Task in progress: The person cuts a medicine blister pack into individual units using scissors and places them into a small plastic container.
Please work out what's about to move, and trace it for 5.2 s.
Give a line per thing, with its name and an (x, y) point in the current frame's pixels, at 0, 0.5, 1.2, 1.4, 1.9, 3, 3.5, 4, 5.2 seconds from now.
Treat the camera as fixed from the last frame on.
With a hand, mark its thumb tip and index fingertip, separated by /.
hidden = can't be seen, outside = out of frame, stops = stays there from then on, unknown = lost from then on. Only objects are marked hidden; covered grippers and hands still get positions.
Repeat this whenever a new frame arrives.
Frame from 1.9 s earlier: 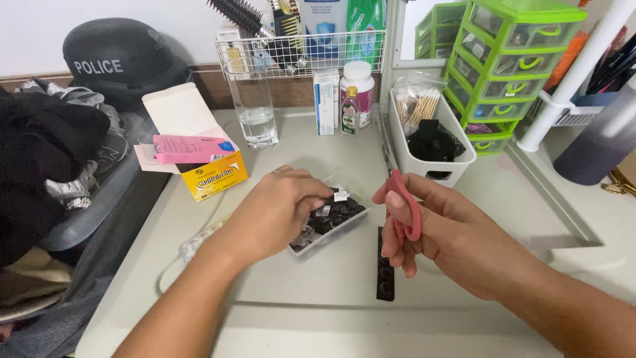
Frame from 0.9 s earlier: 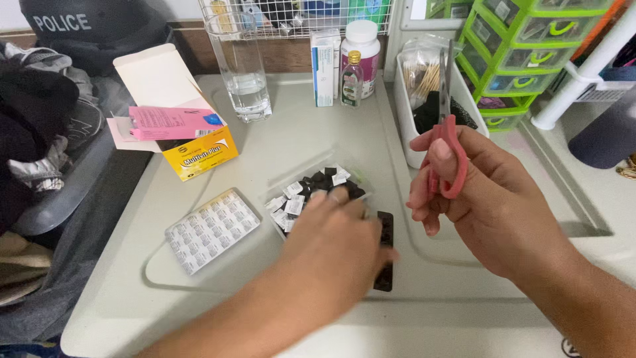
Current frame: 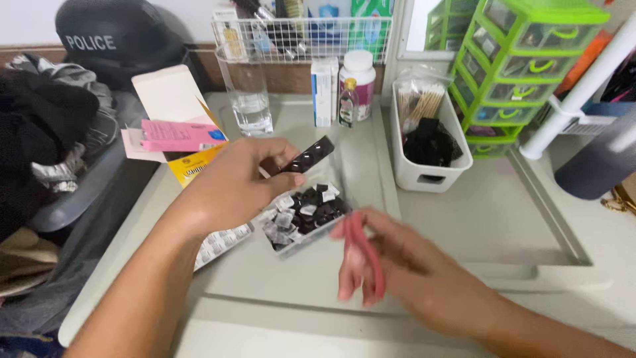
red-handled scissors: (356, 231) (358, 247) (354, 242) (348, 240) (342, 241) (343, 250) stops
black blister strip: (303, 161) (306, 183) (291, 209) (287, 210) (291, 211) (294, 217) (294, 218) (281, 230) (293, 215)
left hand: (301, 182)/(298, 177) (305, 192)/(307, 198) (296, 213)/(292, 225) (295, 215)/(290, 228) (296, 216)/(295, 226) (298, 219)/(299, 228) (297, 221)/(300, 232) (299, 223)/(302, 233) (295, 218)/(297, 227)
right hand: (354, 258)/(334, 242) (359, 284)/(353, 267) (350, 259)/(354, 258) (348, 256)/(349, 259) (346, 258)/(337, 258) (339, 273)/(340, 269) (338, 288)/(344, 284) (329, 289)/(341, 283) (330, 277)/(337, 277)

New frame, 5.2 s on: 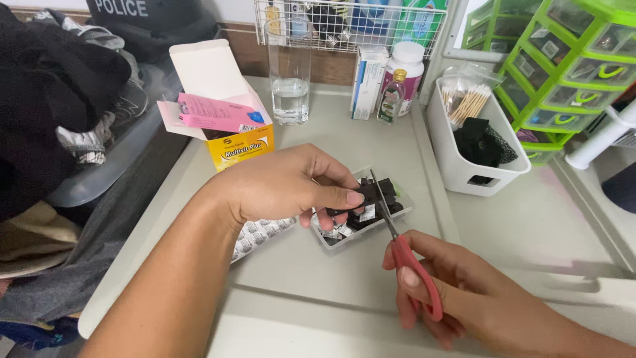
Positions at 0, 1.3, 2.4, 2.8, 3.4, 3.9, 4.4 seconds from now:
black blister strip: (358, 198) (355, 202) (370, 188) (371, 188) (364, 193) (368, 171) (374, 181)
left hand: (359, 203)/(354, 213) (361, 205)/(356, 215) (361, 200)/(356, 207) (362, 201)/(357, 210) (362, 204)/(359, 212) (360, 177)/(346, 189) (360, 184)/(358, 196)
right hand: (394, 270)/(391, 271) (393, 274)/(389, 271) (396, 269)/(391, 266) (395, 269)/(390, 267) (389, 280)/(387, 273) (406, 259)/(400, 268) (399, 275)/(386, 267)

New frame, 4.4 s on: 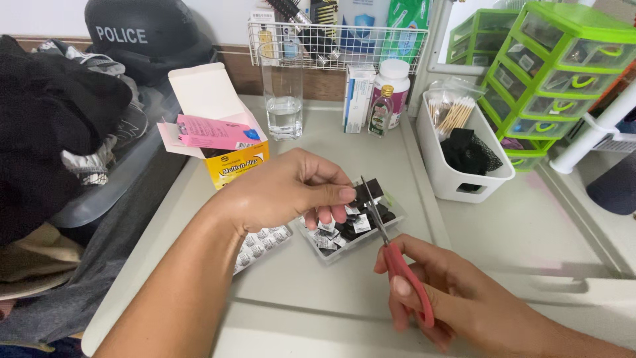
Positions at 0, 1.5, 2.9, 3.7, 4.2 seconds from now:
red-handled scissors: (391, 249) (414, 222) (424, 217) (405, 233) (469, 191)
silver and black blister pack sheet: (258, 244) (258, 244) (244, 244) (316, 150) (384, 158)
left hand: (351, 195)/(350, 206) (340, 198)/(351, 187) (262, 250)/(251, 198) (290, 121)/(289, 137) (351, 175)/(346, 154)
right hand: (390, 281)/(379, 274) (408, 240)/(400, 244) (421, 236)/(407, 239) (412, 250)/(389, 254) (478, 185)/(430, 197)

